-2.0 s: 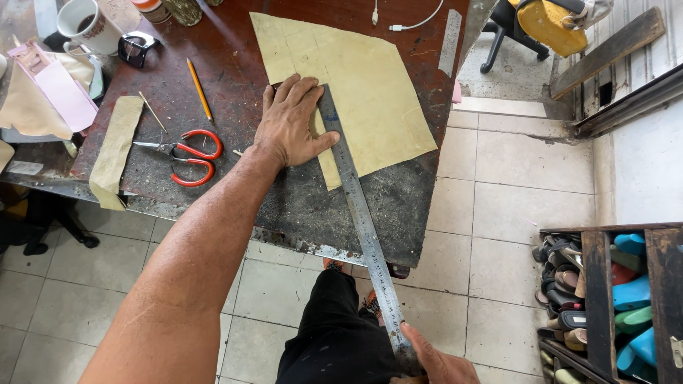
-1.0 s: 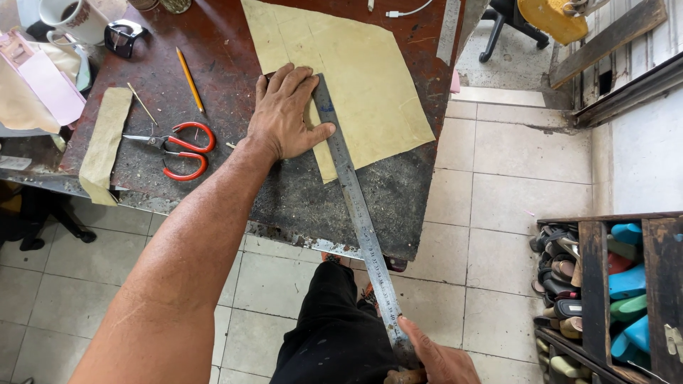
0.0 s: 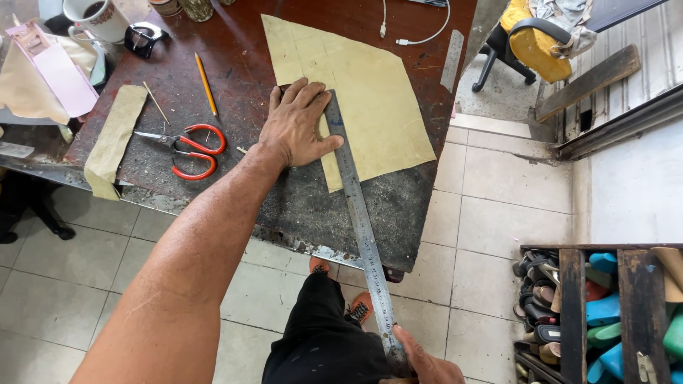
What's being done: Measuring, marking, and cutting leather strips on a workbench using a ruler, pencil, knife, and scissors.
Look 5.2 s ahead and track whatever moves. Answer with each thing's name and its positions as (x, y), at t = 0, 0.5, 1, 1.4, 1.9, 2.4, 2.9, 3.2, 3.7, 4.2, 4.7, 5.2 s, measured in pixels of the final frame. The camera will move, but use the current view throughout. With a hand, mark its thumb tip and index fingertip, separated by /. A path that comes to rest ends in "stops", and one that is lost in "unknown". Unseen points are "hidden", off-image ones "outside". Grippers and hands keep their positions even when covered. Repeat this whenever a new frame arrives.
long steel ruler: (364, 231) (363, 230) (364, 233) (364, 237) (365, 239) (359, 228) (357, 228) (357, 228) (357, 223) stops
wooden-handled knife: (401, 381) outside outside (420, 380) (409, 136) (367, 98) (364, 99) (364, 100) (356, 89) (365, 109) (381, 166) (407, 214)
left hand: (342, 140)/(328, 94) (343, 140)/(328, 95) (352, 159)/(333, 101) (358, 171)/(333, 102) (355, 170)/(332, 100) (346, 166)/(329, 104) stops
right hand: (381, 378)/(398, 325) outside/(398, 325) outside/(396, 326) outside/(396, 346) (390, 120)/(376, 124) (348, 95)/(346, 86) (349, 95)/(346, 86) (349, 96)/(345, 88) (342, 87)/(338, 82) (345, 110)/(346, 111) (360, 164)/(359, 162) (377, 213)/(374, 210)

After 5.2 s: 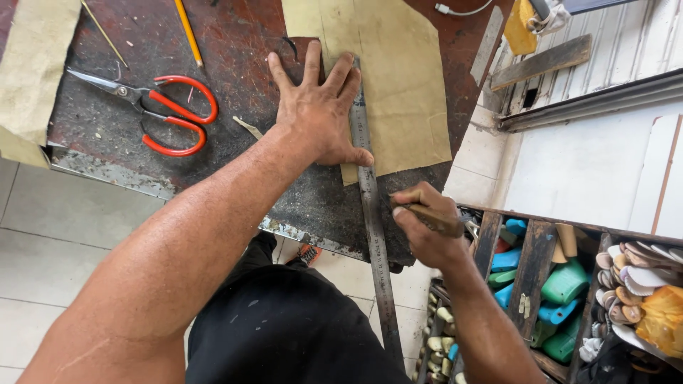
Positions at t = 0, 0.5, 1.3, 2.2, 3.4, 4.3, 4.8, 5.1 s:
long steel ruler: (372, 217) (380, 224) (381, 221) (377, 235) (257, 136) (253, 102) stops
wooden-handled knife: (429, 217) (403, 79) (398, 79) (427, 210) (339, 269) (519, 227) (474, 186) (460, 176)
large tan leather sheet: (379, 66) (379, 66) (379, 66) (379, 66) (379, 66) (377, 73) (367, 115) (362, 151)
left hand: (377, 162)/(355, 68) (374, 162)/(357, 75) (374, 162)/(356, 73) (376, 163)/(356, 70) (250, 80)/(258, 30) (367, 170)/(373, 139) (365, 208)/(354, 214) (370, 256)/(366, 262)
right hand: (396, 209)/(394, 207) (382, 71)/(382, 61) (380, 71)/(381, 60) (396, 196)/(394, 205) (315, 277)/(343, 232) (524, 234)/(474, 202) (438, 184)/(439, 170) (425, 170)/(426, 163)

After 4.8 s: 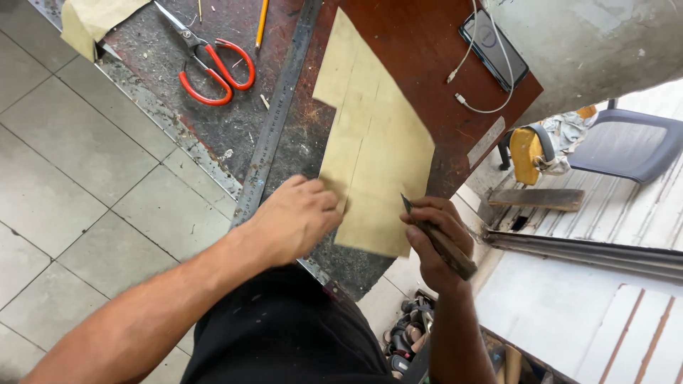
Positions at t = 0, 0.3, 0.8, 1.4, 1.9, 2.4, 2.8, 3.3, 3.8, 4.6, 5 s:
wooden-handled knife: (438, 239) (430, 227) (451, 272) (517, 257) (461, 164) (395, 180) (391, 183) (407, 177) (399, 179) (392, 177) (388, 170)
large tan leather sheet: (374, 149) (355, 174) (372, 213) (400, 210) (358, 142) (360, 133) stops
left hand: (338, 221)/(326, 224) (324, 262)/(317, 271) (393, 172)/(398, 157) (365, 177)/(372, 155) (314, 168)/(305, 113) (341, 161)/(343, 145) (338, 165)/(343, 146) stops
right hand: (408, 225)/(414, 213) (403, 210)/(406, 205) (433, 253)/(440, 255) (485, 223)/(499, 232) (427, 150)/(424, 139) (371, 171)/(373, 163) (367, 171)/(368, 165) (385, 167)/(386, 159) (372, 170)/(375, 163) (367, 168)/(370, 162) (365, 164)/(363, 156)

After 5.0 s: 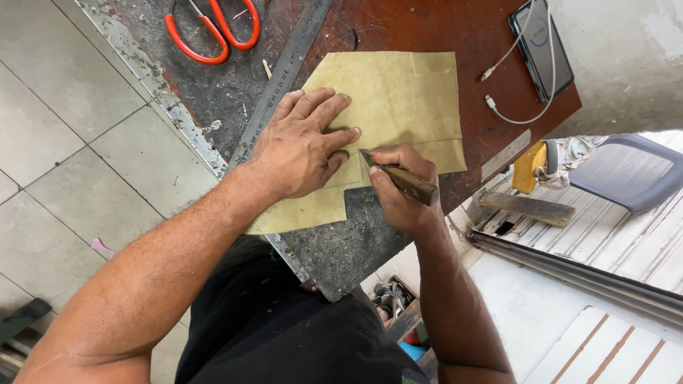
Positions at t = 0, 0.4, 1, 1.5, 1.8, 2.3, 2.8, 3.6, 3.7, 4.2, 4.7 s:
wooden-handled knife: (399, 177) (397, 179) (397, 196) (414, 226) (445, 227) (404, 189) (401, 186) (463, 187) (482, 163) (487, 176) (552, 263)
large tan leather sheet: (372, 124) (374, 125) (375, 127) (375, 127) (375, 127) (375, 127) (375, 127) (375, 127) (375, 127) (380, 125) (388, 132)
small tan leather strip: hidden hidden hidden hidden hidden hidden hidden hidden hidden (419, 163) (474, 242)
left hand: (344, 159)/(351, 138) (361, 141)/(350, 135) (364, 144)/(352, 131) (362, 147)/(352, 129) (359, 141)/(351, 135) (358, 138)/(349, 136) (358, 137)/(349, 135) (358, 140)/(354, 134) (359, 141)/(357, 131) (362, 138)/(365, 114) (364, 141)/(363, 130)
right hand: (375, 165)/(374, 155) (370, 163)/(370, 154) (369, 179)/(375, 175) (387, 212)/(392, 205) (405, 216)/(408, 207) (376, 169)/(384, 163) (373, 167)/(380, 161) (429, 187)/(435, 188) (464, 172)/(469, 167) (460, 181)/(473, 180) (498, 258)/(529, 254)

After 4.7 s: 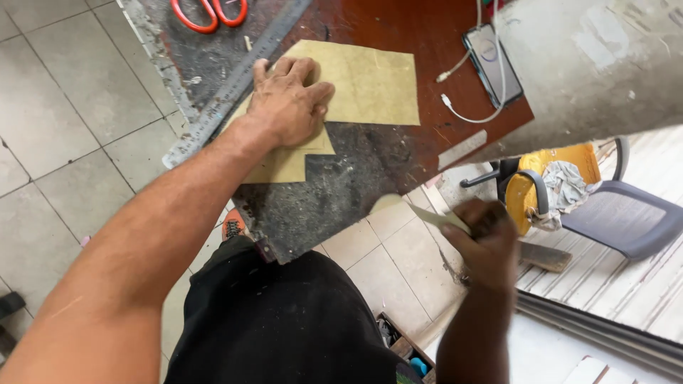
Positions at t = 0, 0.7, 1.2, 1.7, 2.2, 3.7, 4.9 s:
wooden-handled knife: (486, 222) (395, 132) (303, 108) (294, 102) stops
large tan leather sheet: (341, 98) (290, 101) stops
small tan leather strip: (422, 212) (314, 163) (95, 142) outside outside outside outside
red-handled scissors: (208, 9) (208, 9) (208, 9) (208, 9) outside outside outside
left hand: (320, 105)/(323, 101) (293, 183)/(310, 174) (88, 160)/(97, 144) (3, 136)/outside outside outside outside
right hand: (444, 229)/(472, 223) (367, 149)/(383, 139) (312, 124)/(314, 105) (198, 53)/(190, 26) outside outside outside

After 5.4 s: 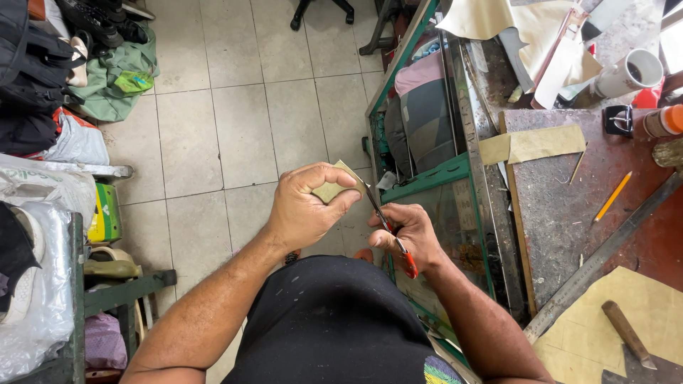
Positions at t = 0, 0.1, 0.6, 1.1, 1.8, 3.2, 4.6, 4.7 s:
small tan leather strip: (338, 183) (338, 184) (345, 192) (344, 193) (344, 194) (356, 215) stops
red-handled scissors: (391, 229) (391, 229) (392, 233) (392, 236) (390, 236) (403, 209) (386, 239) (387, 239)
left hand: (360, 191)/(357, 182) (359, 193)/(356, 183) (361, 202)/(359, 194) (360, 205)/(358, 197) (356, 205)/(357, 198) (364, 205)/(354, 180) (353, 209)/(355, 175) (353, 207)/(355, 175)
right hand: (367, 239)/(369, 224) (367, 241)/(370, 225) (370, 244)/(368, 227) (371, 243)/(369, 233) (365, 246)/(370, 236) (369, 207)/(382, 195) (361, 241)/(361, 236) (363, 239)/(364, 237)

